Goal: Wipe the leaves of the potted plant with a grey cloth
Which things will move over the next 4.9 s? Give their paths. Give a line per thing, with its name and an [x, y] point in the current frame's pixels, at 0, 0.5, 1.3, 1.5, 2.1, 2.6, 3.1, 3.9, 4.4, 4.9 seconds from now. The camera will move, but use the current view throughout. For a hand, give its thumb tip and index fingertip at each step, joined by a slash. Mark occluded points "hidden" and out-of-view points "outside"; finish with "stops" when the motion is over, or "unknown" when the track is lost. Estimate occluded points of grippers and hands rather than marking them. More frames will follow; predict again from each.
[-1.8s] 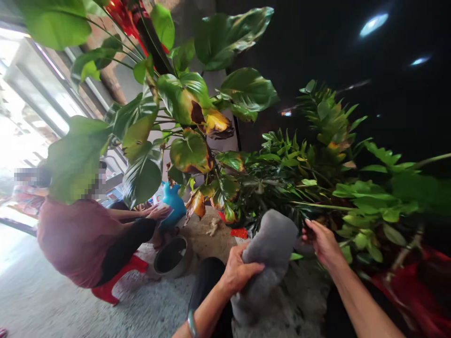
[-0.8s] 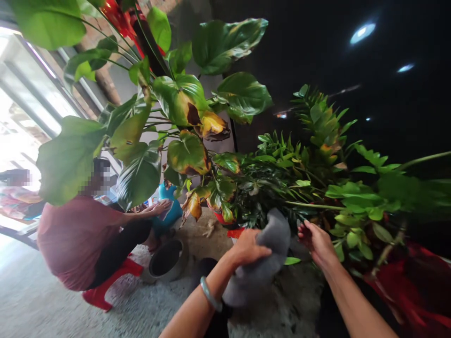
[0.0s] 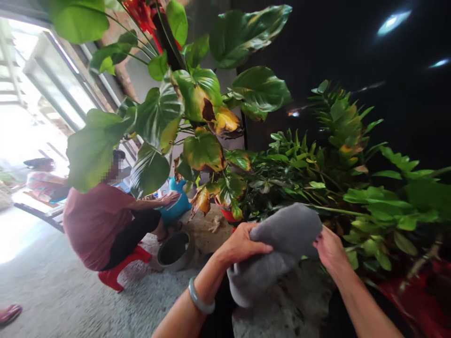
grey cloth: [275, 250] [243, 213] [236, 228] [240, 264] [255, 263] [266, 262] [270, 238] [277, 201] [255, 213] [241, 266]
left hand: [273, 253]/[274, 246] [240, 210]/[239, 205] [236, 215]/[235, 214] [245, 246]/[244, 244] [263, 254]/[260, 249] [282, 242]/[279, 237] unknown
right hand: [310, 223]/[315, 227] [302, 226]/[305, 228] [298, 225]/[303, 228] [301, 225]/[306, 228] [299, 225]/[303, 227] [305, 223]/[306, 227] stops

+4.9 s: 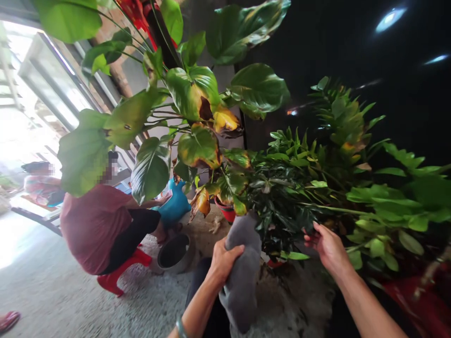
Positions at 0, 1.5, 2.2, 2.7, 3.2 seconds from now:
grey cloth: [243, 269] [244, 277] [231, 271] [257, 256] [286, 270]
left hand: [245, 246]/[242, 243] [245, 266]/[245, 264] [230, 254]/[231, 252] [252, 246]/[251, 241] [263, 250]/[270, 256]

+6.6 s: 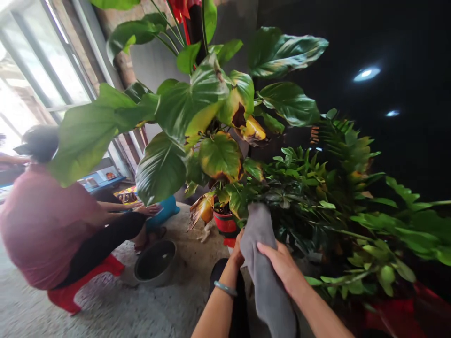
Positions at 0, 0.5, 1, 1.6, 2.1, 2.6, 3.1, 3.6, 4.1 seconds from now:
grey cloth: [264, 270] [265, 268] [264, 249] [270, 286] [268, 283] [281, 287] [295, 288] [317, 289] [327, 269]
right hand: [256, 242]/[253, 239] [258, 245]/[254, 243] [260, 233]/[255, 229] [276, 278]/[265, 266] [264, 258]/[257, 255] [278, 271]/[271, 266] [297, 268]/[290, 267] [316, 258]/[309, 261] [327, 243]/[319, 250]

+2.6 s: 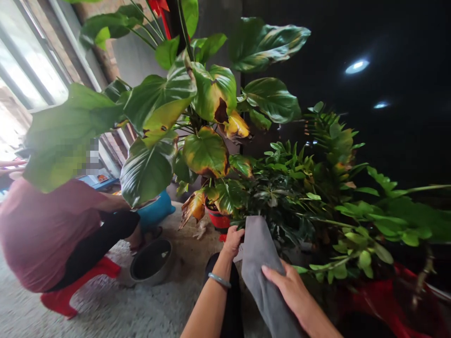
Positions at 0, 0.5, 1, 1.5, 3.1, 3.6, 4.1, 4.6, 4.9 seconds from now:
grey cloth: [266, 277] [279, 277] [300, 277] [308, 257] [248, 238] [249, 231] [259, 251] [294, 236] [291, 287]
right hand: [263, 262]/[258, 258] [281, 259]/[277, 258] [299, 248]/[294, 251] [309, 233]/[302, 240] [246, 224]/[243, 221] [247, 219]/[244, 215] [255, 234]/[249, 227] [293, 221]/[288, 218] [294, 271]/[287, 263]

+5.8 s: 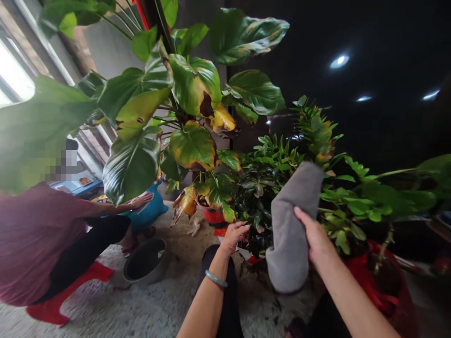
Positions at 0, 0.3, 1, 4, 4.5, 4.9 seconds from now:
grey cloth: [292, 227] [298, 245] [305, 226] [247, 255] [247, 251] [245, 225]
left hand: [252, 227]/[252, 227] [250, 227]/[251, 226] [251, 228]/[252, 226] [235, 214]/[234, 214] [235, 216]/[234, 217] unknown
right hand: [292, 213]/[286, 216] [293, 222]/[292, 222] [302, 215]/[303, 216] [239, 235]/[236, 234] [238, 230]/[236, 228] [243, 218]/[240, 218]

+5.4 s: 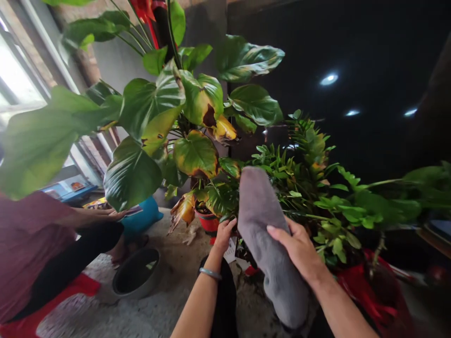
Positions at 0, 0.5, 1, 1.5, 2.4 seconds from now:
grey cloth: [268, 242] [299, 236] [293, 263] [288, 281] [283, 260]
right hand: [267, 229]/[260, 227] [295, 220]/[292, 218] [288, 234]/[286, 234] [288, 252]/[284, 255] [280, 232]/[277, 236]

